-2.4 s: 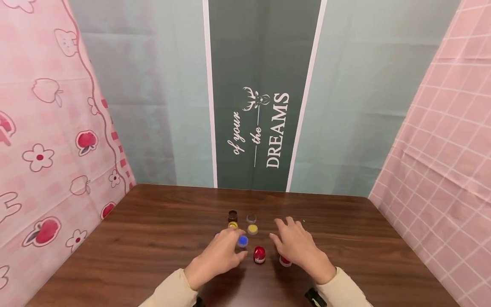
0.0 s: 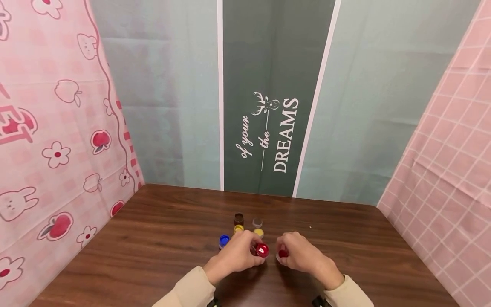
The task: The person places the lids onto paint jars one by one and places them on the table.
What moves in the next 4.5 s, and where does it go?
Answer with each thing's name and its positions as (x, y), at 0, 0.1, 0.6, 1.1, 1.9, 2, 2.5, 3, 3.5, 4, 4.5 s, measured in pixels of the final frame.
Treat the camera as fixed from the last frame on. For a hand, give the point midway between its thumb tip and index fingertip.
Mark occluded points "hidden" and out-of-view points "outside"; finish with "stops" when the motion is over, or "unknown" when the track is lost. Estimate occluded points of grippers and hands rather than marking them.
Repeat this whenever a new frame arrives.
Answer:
red paint jar: (262, 251) (260, 250) (255, 248) (253, 245) (249, 247) (248, 247) (248, 247) (248, 249) stops
clear lid with red paint: (283, 253) (282, 253) (280, 247) (274, 244) (260, 244) (259, 245) (258, 245) (257, 246) stops
left hand: (269, 260) (268, 259) (263, 256) (260, 253) (260, 254) (260, 254) (259, 254) (259, 257) (259, 259) stops
right hand: (285, 261) (284, 261) (281, 256) (274, 251) (260, 251) (260, 252) stops

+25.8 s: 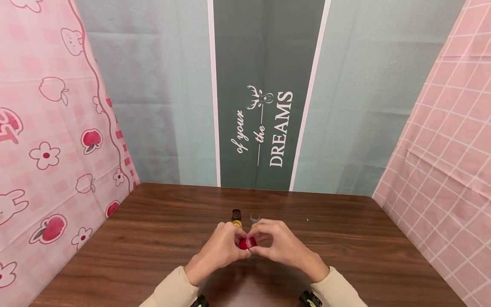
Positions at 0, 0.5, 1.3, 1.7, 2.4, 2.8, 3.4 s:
red paint jar: (242, 244) (243, 245) (245, 247) (244, 246) (261, 256) (267, 264) (267, 268)
clear lid with red paint: (251, 242) (252, 244) (252, 246) (252, 246) (265, 254) (268, 260) (267, 262)
left hand: (256, 252) (256, 254) (257, 255) (258, 255) (270, 264) (274, 271) (273, 275)
right hand: (252, 249) (253, 252) (253, 254) (261, 246) (275, 233) (277, 234) (285, 245)

